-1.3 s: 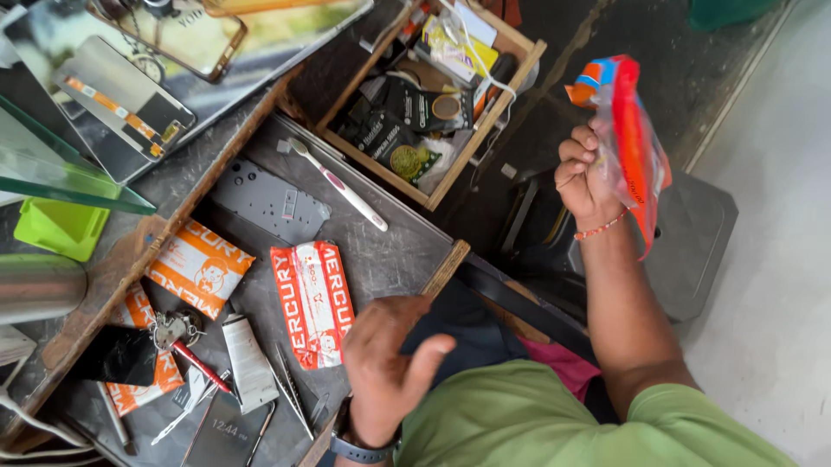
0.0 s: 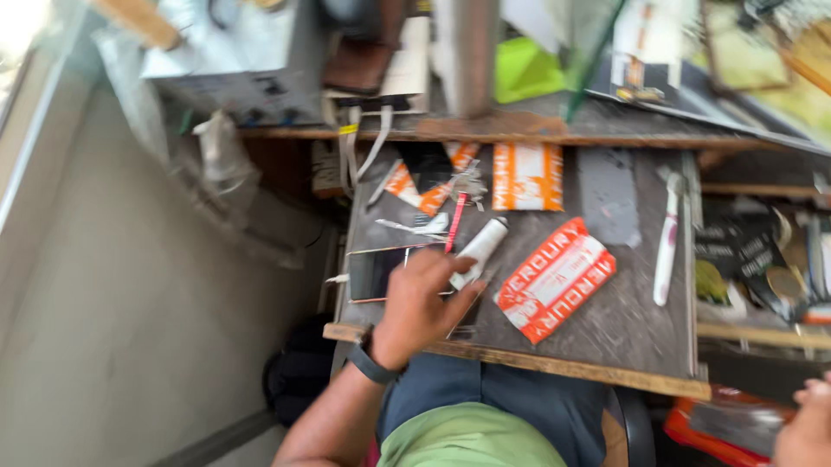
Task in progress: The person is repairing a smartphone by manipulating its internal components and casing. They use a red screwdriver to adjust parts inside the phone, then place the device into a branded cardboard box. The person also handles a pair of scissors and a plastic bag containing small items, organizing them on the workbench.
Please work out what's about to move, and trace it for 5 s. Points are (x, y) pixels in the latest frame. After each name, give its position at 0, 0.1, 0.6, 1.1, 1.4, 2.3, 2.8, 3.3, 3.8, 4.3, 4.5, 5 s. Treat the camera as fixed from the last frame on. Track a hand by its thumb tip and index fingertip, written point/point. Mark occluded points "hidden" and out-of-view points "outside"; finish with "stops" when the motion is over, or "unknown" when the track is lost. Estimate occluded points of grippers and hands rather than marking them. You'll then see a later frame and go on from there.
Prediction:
red and clear plastic bag: (730, 425) (663, 402) hidden hidden hidden hidden hidden hidden hidden hidden hidden hidden
red-orange Mercury package with colorful back: (556, 280) (556, 280) (556, 280) (556, 280) (556, 280) (556, 280) (556, 280) (556, 280) (556, 280) (556, 280) (565, 294) (597, 311)
bunch of red and yellow rubber bands: hidden hidden hidden hidden hidden (506, 249) (532, 252) stops
single yellow rubber band: hidden hidden hidden hidden hidden hidden hidden (535, 305) (508, 311) (476, 318) (477, 321) (491, 332)
left hand: (482, 286)/(472, 264) (422, 254)/(410, 233) outside outside outside (498, 245)/(509, 235) (513, 269)/(502, 260) (532, 309)/(527, 303) (500, 309)/(533, 315) (487, 331)/(490, 306) (490, 339)/(484, 308) (506, 350)/(503, 322)
right hand: (812, 373)/(823, 365) (759, 366)/(760, 356) (640, 346)/(642, 339) (634, 356)/(638, 345) (631, 341)/(636, 328) (633, 330)/(640, 316) (622, 331)/(631, 312) (535, 311)/(540, 294) (539, 321)/(535, 313) (560, 297)/(527, 276) (563, 296)/(539, 285) (579, 313)/(577, 314)

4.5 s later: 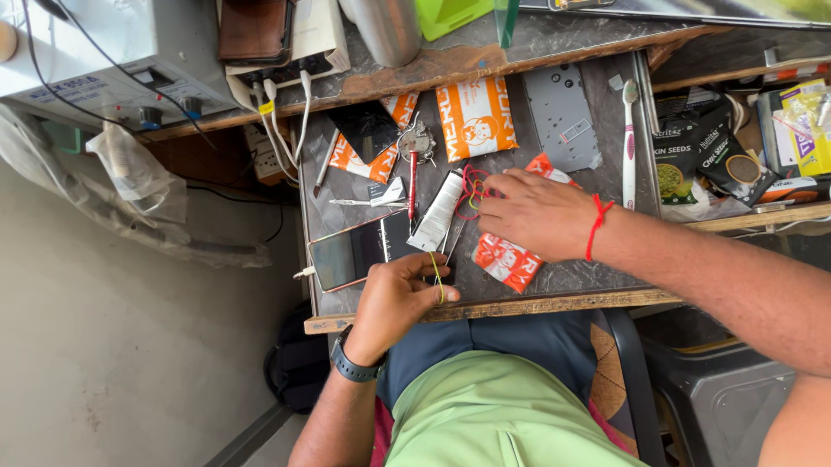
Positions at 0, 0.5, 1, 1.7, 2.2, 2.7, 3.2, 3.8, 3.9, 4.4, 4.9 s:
red-orange Mercury package with colorful back: (522, 227) (553, 242) (521, 261) (546, 238) (531, 259) (548, 279) (540, 299) (530, 315) (529, 319) (539, 320) (538, 320)
single yellow rubber band: (438, 276) (453, 284) (463, 273) (494, 249) (486, 250) (531, 250) (525, 247) (508, 261) (506, 267) stops
left hand: (453, 293)/(443, 260) (472, 300)/(464, 270) (478, 270)/(487, 261) (453, 300)/(420, 272) (498, 299)/(496, 214) (494, 267)/(493, 219) (504, 256)/(504, 235) (476, 286)/(485, 273) (465, 289)/(476, 272) (469, 294)/(489, 275) (475, 299)/(484, 288)
right hand: (522, 232)/(495, 225) (541, 251)/(539, 253) (504, 294)/(493, 285) (551, 248)/(530, 226) (533, 274)/(532, 237) (543, 278)/(521, 264) (553, 269)/(510, 266) (533, 287)/(493, 271) (530, 293)/(489, 272) stops

